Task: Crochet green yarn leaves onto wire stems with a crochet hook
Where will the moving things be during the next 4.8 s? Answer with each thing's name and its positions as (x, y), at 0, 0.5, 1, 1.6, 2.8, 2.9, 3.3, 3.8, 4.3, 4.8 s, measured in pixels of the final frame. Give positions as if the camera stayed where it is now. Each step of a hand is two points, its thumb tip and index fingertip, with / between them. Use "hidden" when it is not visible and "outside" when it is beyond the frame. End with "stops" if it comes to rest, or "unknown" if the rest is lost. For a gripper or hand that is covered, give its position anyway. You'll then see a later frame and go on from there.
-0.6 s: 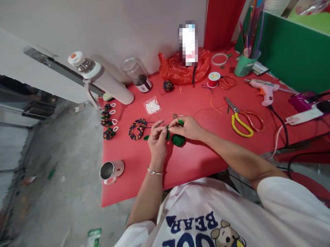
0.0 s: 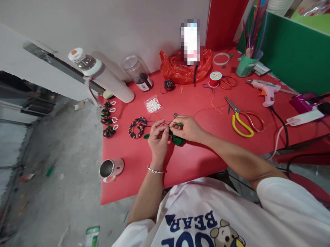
green crocheted leaf: (170, 132) (169, 132) (170, 133) (170, 132) (173, 135) (174, 135) (168, 131) (170, 135) (164, 133) (162, 133)
left hand: (168, 128)/(169, 130) (166, 127)/(168, 131) (167, 128)/(169, 130) (165, 127)/(166, 130) (175, 132)/(172, 129) (175, 132)/(172, 129) (169, 130)/(167, 127) (170, 128)/(169, 127) (160, 126)/(162, 128) (158, 126)/(161, 130)

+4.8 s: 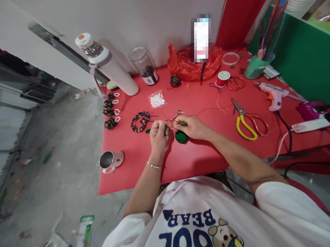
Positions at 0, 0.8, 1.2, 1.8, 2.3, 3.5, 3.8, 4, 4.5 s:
green-handled crochet hook: (183, 123) (185, 122) (185, 121) (187, 116) (186, 119) (187, 118) (188, 116) (189, 115) (187, 118)
green crocheted leaf: (166, 128) (167, 130) (170, 130) (176, 132) (173, 125) (175, 123) stops
left hand: (163, 120)/(165, 125) (166, 122)/(167, 126) (169, 129)/(173, 123) (177, 127)/(175, 130) (169, 122)/(165, 126) (174, 125)/(166, 118) (175, 125)/(175, 126) stops
right hand: (174, 127)/(176, 129) (172, 131)/(170, 124) (175, 124)/(175, 128) (175, 121)/(175, 120) (178, 124)/(177, 127) (178, 121)/(177, 124) (179, 121)/(176, 123) (179, 116)/(178, 121) (177, 118)/(180, 125)

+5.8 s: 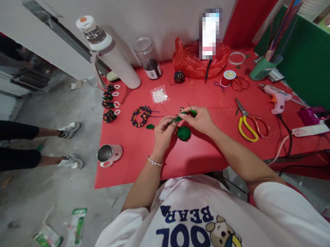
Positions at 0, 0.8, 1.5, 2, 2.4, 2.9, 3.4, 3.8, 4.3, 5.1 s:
green-handled crochet hook: (193, 113) (192, 113) (189, 118) (190, 116) (189, 118) (189, 117) (190, 115) stops
green crocheted leaf: (177, 119) (180, 120) (178, 125) (178, 122) (178, 124) (179, 124) (183, 118) (184, 116) (178, 122) (177, 120)
left hand: (177, 122)/(177, 123) (178, 120)/(178, 126) (175, 120)/(172, 128) (177, 123)/(175, 118) (173, 121)/(175, 123) (176, 121)/(176, 129) (168, 117)/(166, 121) (166, 116)/(166, 119) (182, 125)/(179, 122) (180, 122)/(176, 128)
right hand: (180, 115)/(180, 116) (179, 115)/(179, 117) (179, 123)/(180, 126) (178, 123)/(180, 124) (176, 124)/(178, 125) (178, 123)/(180, 126) (177, 120)/(177, 120) (177, 119)/(179, 116) (178, 121)/(174, 113) (178, 121)/(175, 115)

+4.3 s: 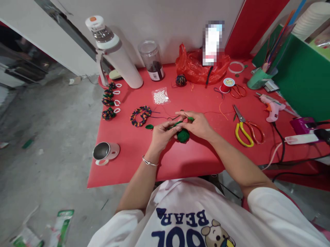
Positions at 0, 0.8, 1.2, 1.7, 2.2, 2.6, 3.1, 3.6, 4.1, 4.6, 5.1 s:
green-handled crochet hook: (190, 119) (192, 118) (196, 113) (195, 114) (190, 119) (190, 121) (189, 120) (190, 108) (198, 112) stops
green crocheted leaf: (177, 123) (177, 122) (177, 117) (175, 124) (177, 124) (176, 125) (168, 119) (167, 120) (162, 117) (156, 121) (171, 137)
left hand: (181, 127)/(179, 124) (180, 123)/(175, 130) (175, 121)/(169, 124) (179, 127)/(173, 124) (181, 127)/(175, 127) (176, 124)/(176, 127) (169, 121)/(165, 116) (169, 122)/(166, 117) (164, 120)/(160, 121) (155, 118)/(158, 120) (180, 127)/(177, 122)
right hand: (178, 123)/(174, 115) (178, 123)/(175, 117) (181, 115)/(182, 115) (183, 118)/(177, 112) (180, 126)/(172, 121) (174, 128)/(173, 124) (175, 124)/(173, 119) (190, 110)/(187, 104) (173, 129)/(171, 121) (183, 114)/(183, 111) (174, 125)/(173, 124)

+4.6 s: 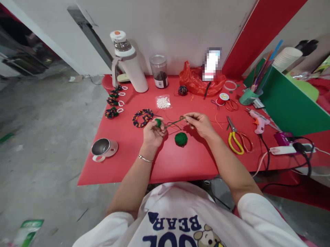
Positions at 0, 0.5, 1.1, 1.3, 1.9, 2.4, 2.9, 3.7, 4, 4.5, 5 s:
green crocheted leaf: (158, 123) (170, 140) stops
green yarn ball: (181, 139) (181, 139) (183, 135) (197, 111) (196, 94) stops
green yarn strand: (180, 119) (180, 119) (176, 120) (176, 120) (175, 121) (176, 121) (177, 125) (176, 125) (176, 126) (180, 122) (186, 122)
left hand: (159, 120)/(161, 121) (180, 130)/(178, 126) (171, 122)/(170, 124) (172, 122)/(170, 124) (168, 120)/(166, 123) (168, 120)/(167, 122) (174, 124)/(173, 124) (175, 124)/(174, 124) (173, 122)/(171, 123) (175, 123)/(172, 123) (177, 125)/(175, 125)
right hand: (184, 118)/(184, 117) (175, 128)/(174, 127) (181, 139)/(177, 130) (191, 115)/(193, 106) (184, 117)/(182, 118) (186, 119)/(183, 119) (179, 126)/(176, 126) (177, 129)/(172, 126) (176, 127)/(171, 127) (179, 121)/(176, 123) (177, 122)/(177, 123)

